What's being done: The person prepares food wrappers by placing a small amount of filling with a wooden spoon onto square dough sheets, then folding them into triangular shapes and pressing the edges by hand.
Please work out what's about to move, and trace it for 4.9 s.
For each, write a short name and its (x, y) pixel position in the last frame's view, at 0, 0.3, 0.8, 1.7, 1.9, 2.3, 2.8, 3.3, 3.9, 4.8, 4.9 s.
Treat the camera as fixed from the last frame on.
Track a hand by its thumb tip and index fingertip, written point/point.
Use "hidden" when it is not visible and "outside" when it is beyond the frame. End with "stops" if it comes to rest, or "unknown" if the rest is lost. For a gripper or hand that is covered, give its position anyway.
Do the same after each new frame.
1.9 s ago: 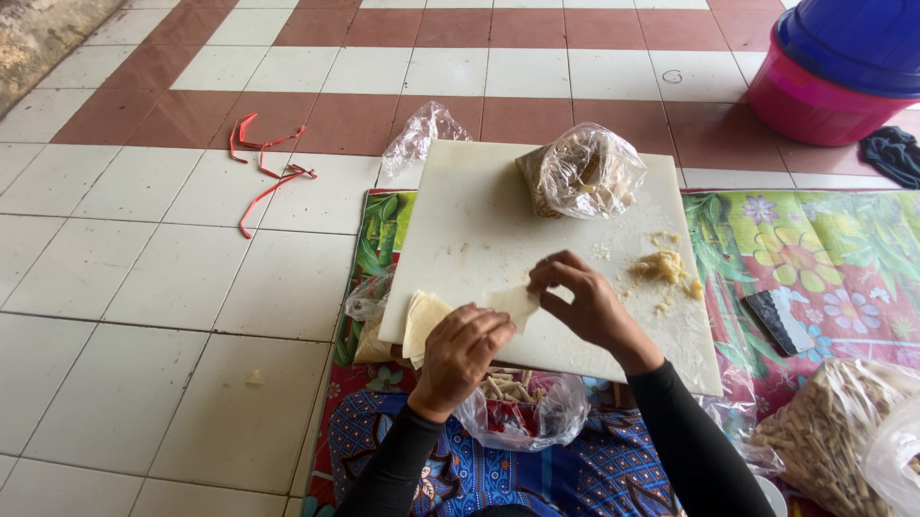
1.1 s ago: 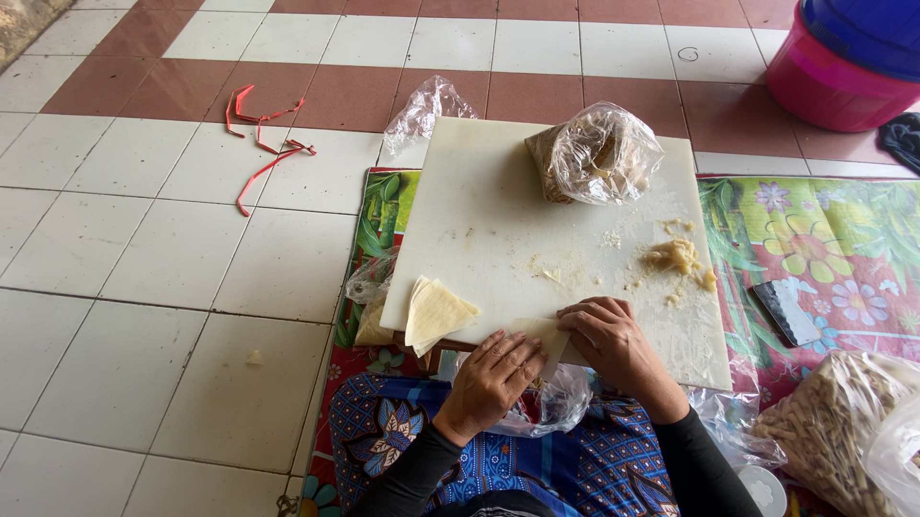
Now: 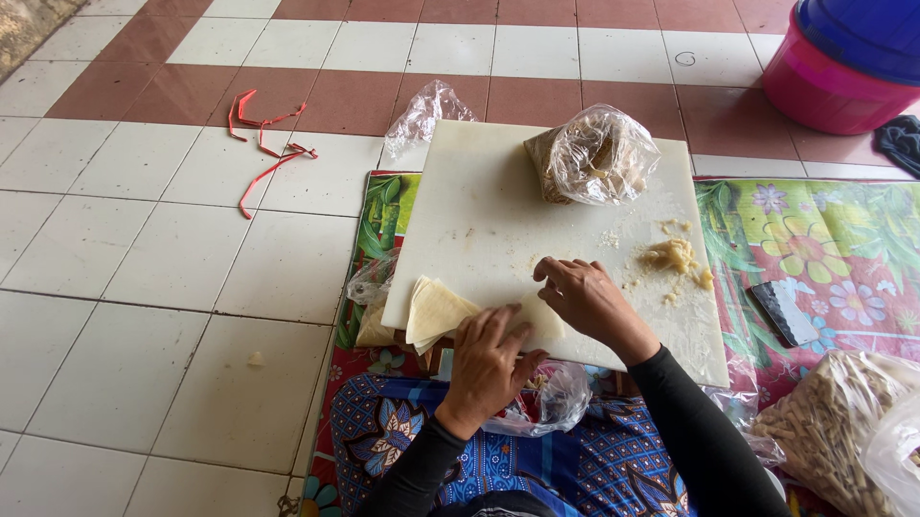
small wooden spoon: (604, 151) (604, 151) (604, 151) (604, 151) (604, 151) (604, 151) (604, 151) (604, 151) (608, 161) (581, 303) (575, 312)
left hand: (544, 356)/(524, 325) (542, 353)/(527, 319) (544, 356)/(527, 315) (545, 359)/(532, 319) (544, 357)/(530, 320) (545, 358)/(530, 318) (545, 359)/(531, 319) (541, 358)/(529, 322) (542, 357)/(528, 326) (519, 336)/(510, 315) (514, 336)/(506, 315)
right hand: (544, 290)/(542, 278) (565, 274)/(558, 265) (673, 289)/(657, 264) (659, 296)/(628, 279) (580, 322)/(533, 295) (589, 324)/(554, 296) (567, 321)/(525, 292) (618, 315)/(583, 298) (624, 172)/(620, 172) (628, 310)/(623, 302) (621, 320)/(616, 311)

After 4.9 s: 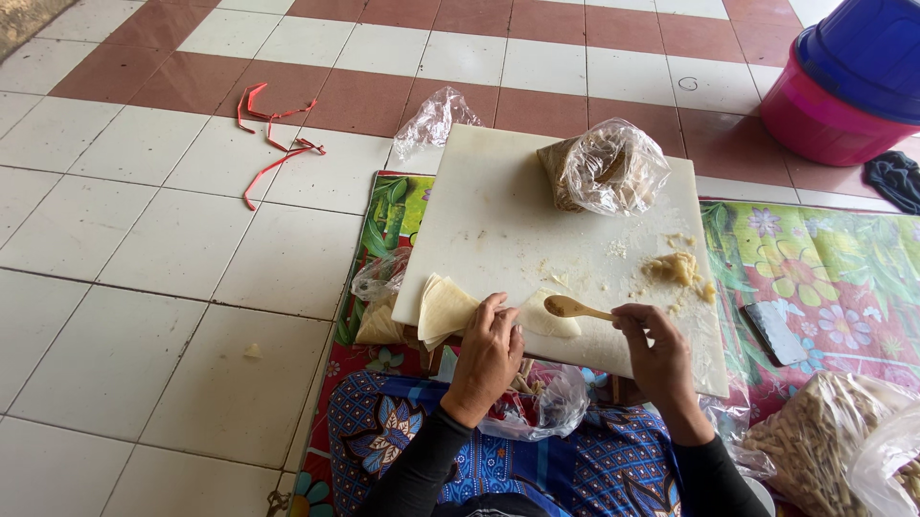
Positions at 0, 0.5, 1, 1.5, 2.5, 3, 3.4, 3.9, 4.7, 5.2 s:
small wooden spoon: (581, 310) (578, 309) (620, 183) (612, 159) stops
left hand: (519, 331)/(512, 310) (522, 320)/(515, 317) (522, 323)/(517, 313) (522, 320)/(525, 301) (536, 317)/(541, 294) (532, 318)/(540, 297) (543, 336)/(541, 313) (536, 337)/(535, 312) (529, 311)/(533, 298) (535, 315)/(534, 303)
right hand: (623, 321)/(619, 312) (615, 340)/(604, 328) (639, 195)/(637, 197) (613, 331)/(609, 317) (570, 320)/(557, 310) (548, 321)/(547, 308) (555, 331)/(545, 314) (553, 322)/(547, 308) (547, 309)/(547, 304) (549, 319)/(545, 308)

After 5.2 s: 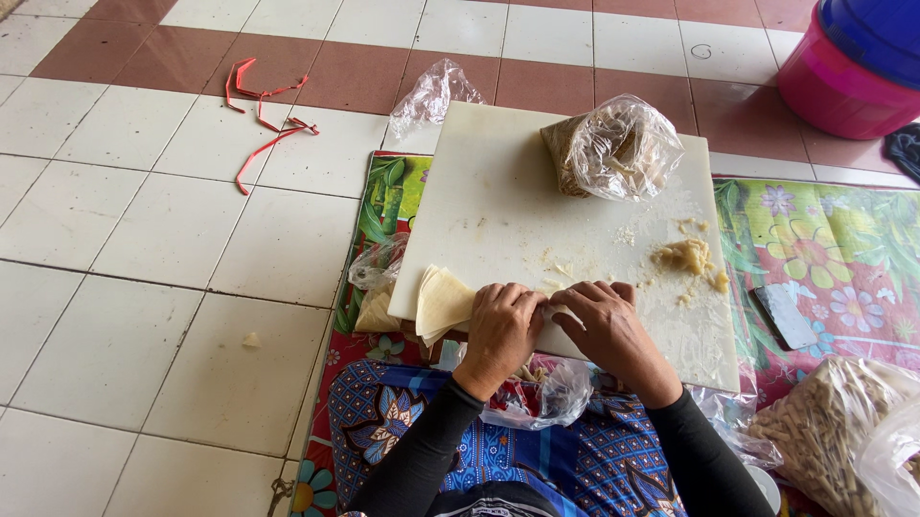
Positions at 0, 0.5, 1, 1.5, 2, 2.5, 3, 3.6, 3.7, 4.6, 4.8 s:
thin triangular dough wrapper: (548, 302) hidden hidden hidden (539, 292) (537, 281) (551, 275) (555, 340) (552, 354) hidden hidden
left hand: (543, 310)/(542, 298) (540, 305)/(534, 297) (540, 302)/(529, 293) (542, 308)/(532, 297) (537, 300)/(532, 288) (516, 297)/(528, 285) (533, 283)/(533, 270) (545, 347)/(544, 328) (546, 371)/(544, 346) (435, 341)/(430, 311) (423, 325)/(425, 311)
right hand: (558, 315)/(554, 304) (553, 315)/(551, 301) (555, 302)/(553, 292) (552, 302)/(550, 295) (552, 299)/(549, 292) (569, 303)/(546, 273) (574, 287)/(561, 250) (567, 351)/(569, 331) (564, 363)/(567, 347) (539, 386)/(539, 372) (531, 400)/(529, 386)

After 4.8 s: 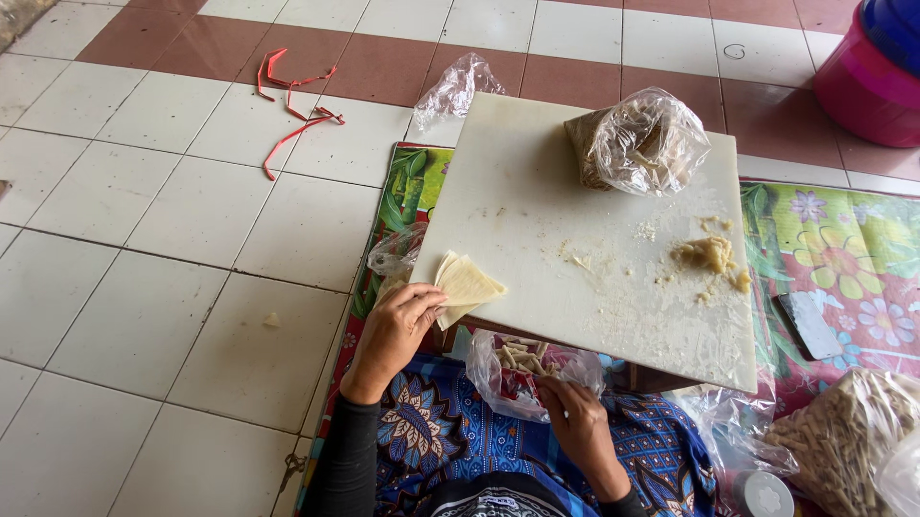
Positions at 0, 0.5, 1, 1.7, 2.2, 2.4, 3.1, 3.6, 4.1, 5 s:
thin triangular dough wrapper: (469, 283) (469, 283) (451, 255) (570, 291) (572, 293) (573, 293) (566, 291) (569, 295) stops
small wooden spoon: (651, 141) (651, 141) (651, 141) (651, 141) (651, 141) (651, 141) (651, 141) (651, 141) (651, 141) (676, 157)
left hand: (440, 310)/(443, 297) (457, 300)/(440, 293) (441, 256)/(437, 251) (580, 328)/(570, 300) (559, 313)/(549, 291) (561, 313)/(551, 291) (560, 313)/(546, 291) (560, 313)/(547, 290) (531, 309)/(539, 290) (541, 304)/(546, 288)
right hand: (544, 392)/(544, 378) (621, 339)/(615, 326) (637, 290)/(635, 281) (633, 285)/(627, 269) (744, 282)/(704, 255) (711, 293)/(687, 260) (602, 297)/(570, 258) (611, 294)/(571, 265) (657, 192)/(657, 162) (719, 167)/(710, 164)

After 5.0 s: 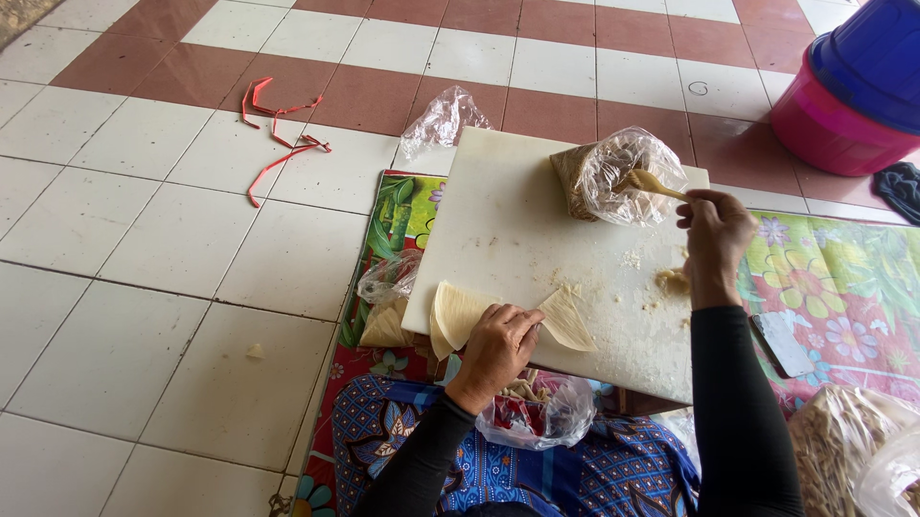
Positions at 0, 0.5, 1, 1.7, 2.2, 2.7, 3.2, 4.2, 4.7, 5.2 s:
small wooden spoon: (658, 187) (606, 302) (578, 328) (672, 196) (631, 173) stops
right hand: (697, 196)/(689, 193) (654, 311)/(644, 301) (622, 344)/(609, 335) (719, 204)/(717, 194) (659, 273)/(663, 281) (592, 348)/(585, 333) (567, 341)/(560, 331) (566, 342)/(560, 325) (565, 329)/(561, 321) (565, 321)/(567, 308)

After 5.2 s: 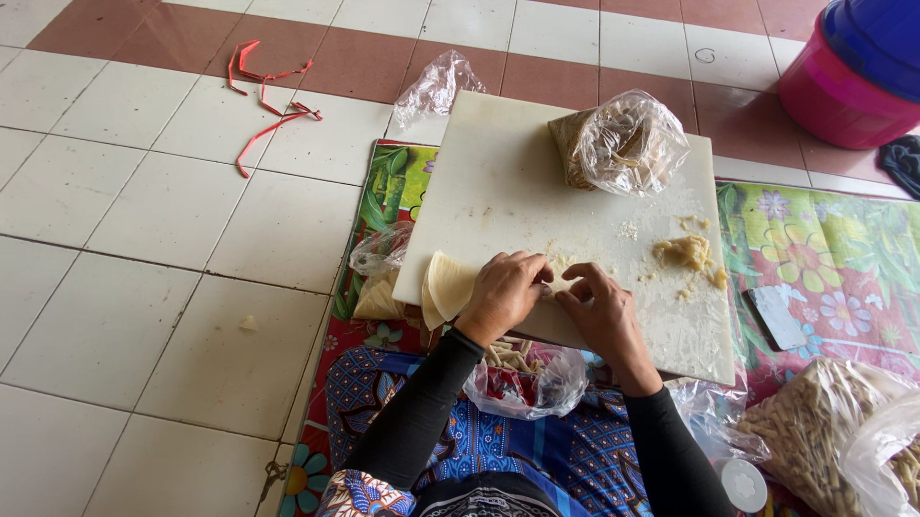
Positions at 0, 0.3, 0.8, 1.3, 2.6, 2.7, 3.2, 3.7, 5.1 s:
thin triangular dough wrapper: (555, 283) (556, 279) (553, 277) (553, 275) (554, 265) (552, 264) (549, 253) (560, 254) hidden
left hand: (542, 289)/(545, 277) (542, 293)/(548, 284) (533, 286)/(538, 283) (533, 283)/(536, 277) (540, 279)/(549, 265) (540, 276)/(547, 268) (529, 256)/(526, 241) (493, 278)/(492, 266) (447, 299)/(447, 296)
right hand: (562, 295)/(565, 283) (555, 308)/(556, 297) (553, 304)/(556, 297) (554, 300)/(553, 292) (562, 281)/(560, 277) (563, 279)/(561, 275) (583, 279)/(569, 247) (569, 259)/(572, 246) (687, 293)/(673, 263)

